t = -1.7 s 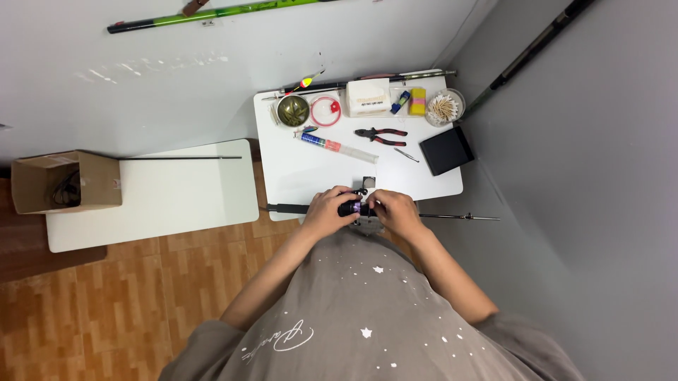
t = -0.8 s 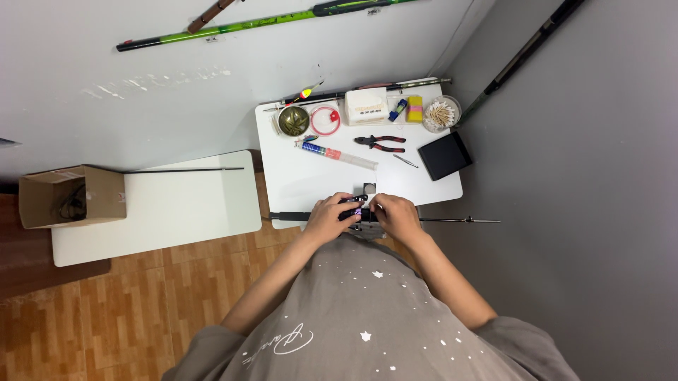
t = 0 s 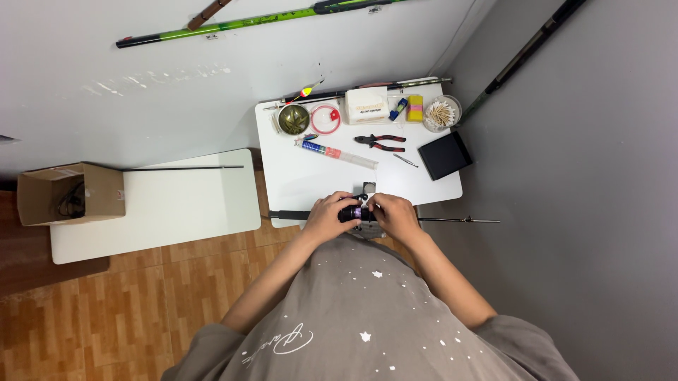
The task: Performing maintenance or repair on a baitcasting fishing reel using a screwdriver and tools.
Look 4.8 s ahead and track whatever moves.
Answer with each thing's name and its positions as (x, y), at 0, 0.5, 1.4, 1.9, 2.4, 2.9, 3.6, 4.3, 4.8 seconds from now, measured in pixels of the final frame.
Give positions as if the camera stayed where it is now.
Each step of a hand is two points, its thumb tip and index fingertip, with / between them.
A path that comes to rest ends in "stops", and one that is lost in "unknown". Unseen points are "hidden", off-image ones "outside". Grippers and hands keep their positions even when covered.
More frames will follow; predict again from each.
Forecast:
clear tube wound with pink line: (338, 155) (338, 155) (338, 155) (338, 155) (338, 155) (338, 155) (338, 155) (335, 147) (331, 176)
cotton swab: (368, 204) (366, 205) (364, 205) (366, 206) (384, 189) (401, 167) (405, 152) stops
left hand: (358, 223)/(358, 204) (357, 217)/(357, 205) (357, 218)/(357, 202) (354, 210)/(356, 204) (356, 215)/(358, 202) (354, 216)/(358, 202) (352, 217)/(357, 199) (338, 214)/(335, 189) (328, 174)/(332, 155)
right hand: (375, 210)/(373, 207) (373, 212)/(372, 210) (374, 211)/(371, 209) (376, 213)/(373, 211) (389, 186)/(391, 184) (398, 164)/(404, 163) (411, 155)/(413, 149) (371, 161)/(371, 151) (373, 171)/(371, 159)

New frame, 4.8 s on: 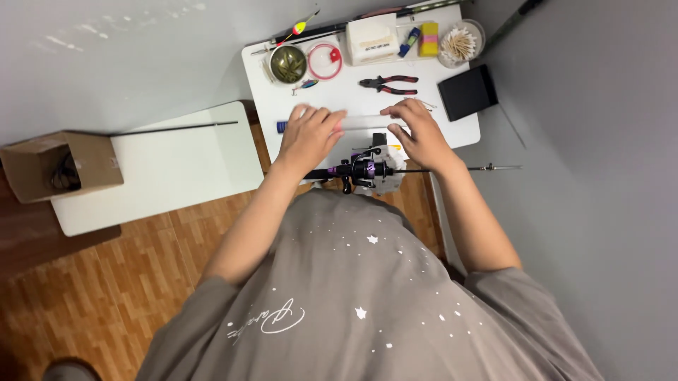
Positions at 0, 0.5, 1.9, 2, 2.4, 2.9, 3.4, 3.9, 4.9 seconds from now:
clear tube wound with pink line: (343, 124) (364, 125) (364, 124) (364, 134) (349, 119) (363, 123) (362, 110) (376, 105) (388, 133)
left hand: (341, 134)/(344, 113) (355, 138)/(356, 122) (352, 139)/(353, 125) (354, 150)/(360, 133) (337, 137)/(339, 114) (343, 140)/(346, 122) (347, 130)/(333, 111) (352, 128)/(347, 107) (369, 161)/(369, 137)
right hand: (390, 128)/(387, 114) (403, 120)/(398, 107) (393, 138)/(384, 147) (411, 127)/(404, 138) (414, 142)/(410, 151) (444, 126)/(437, 133) (398, 165)/(396, 168) (385, 180)/(384, 182) (382, 152)/(379, 147)

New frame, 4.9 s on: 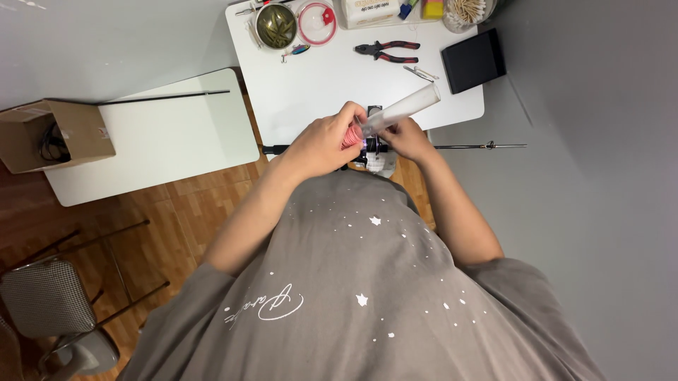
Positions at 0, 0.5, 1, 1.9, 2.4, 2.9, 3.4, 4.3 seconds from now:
clear tube wound with pink line: (364, 129) (380, 130) (380, 132) (374, 129) (379, 129) (374, 135) (378, 132) (377, 140)
left hand: (361, 146)/(360, 120) (376, 145)/(384, 116) (371, 144)/(380, 126) (368, 144)/(379, 123) (373, 143)/(382, 126) (368, 147)/(374, 126) (370, 146)/(381, 123) (367, 150)/(379, 131)
right hand: (379, 132)/(376, 127) (381, 149)/(380, 144) (375, 164)/(375, 160) (381, 142)/(383, 136) (372, 170)/(377, 169) (377, 134)/(376, 123) (384, 148)/(382, 144) (377, 141)/(378, 132)

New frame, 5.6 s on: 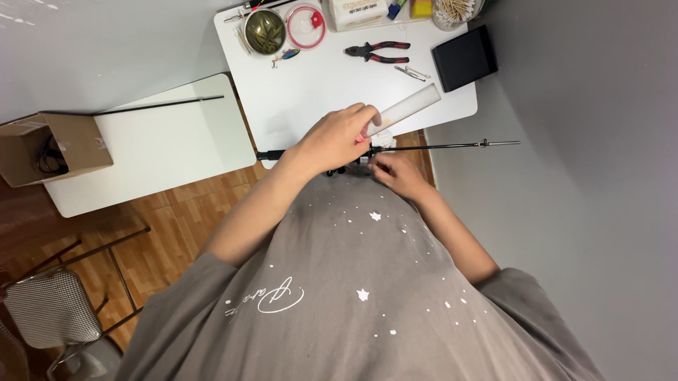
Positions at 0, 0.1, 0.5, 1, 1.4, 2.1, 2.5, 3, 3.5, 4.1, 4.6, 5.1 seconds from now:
left hand: (365, 139)/(375, 122) (365, 141)/(375, 125) (365, 144)/(372, 119) (364, 146)/(374, 124) (362, 143)/(379, 121) (360, 146)/(375, 125) (360, 148)/(381, 128) (356, 149)/(372, 132) (355, 147)/(374, 132) (358, 151)/(371, 133) (357, 152)/(367, 137) (360, 145)/(372, 126)
right hand: (373, 168)/(374, 166) (368, 167)/(374, 165) (374, 139)/(373, 136) (377, 145)/(376, 142) (376, 161)/(379, 162) (371, 152)/(372, 149) (370, 138)/(377, 133) (380, 150)/(377, 142) (372, 169)/(374, 167) (369, 144)/(372, 137) (370, 140)/(372, 138) (376, 164)/(379, 164)

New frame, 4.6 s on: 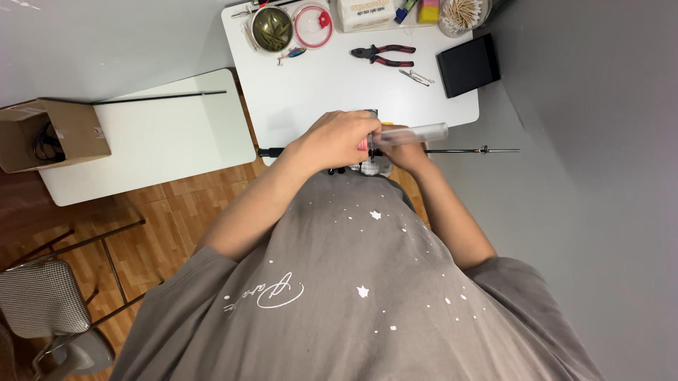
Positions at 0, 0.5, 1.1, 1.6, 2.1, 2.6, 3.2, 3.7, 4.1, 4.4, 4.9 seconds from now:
right hand: (373, 140)/(375, 138) (378, 165)/(381, 165) (373, 160)/(372, 155) (373, 142)/(378, 138) (379, 160)/(383, 160) (375, 166)/(378, 164) (378, 136)/(381, 135) (380, 156)/(380, 156) (378, 164)/(379, 163) (369, 151)/(370, 142) (372, 138)/(378, 134)

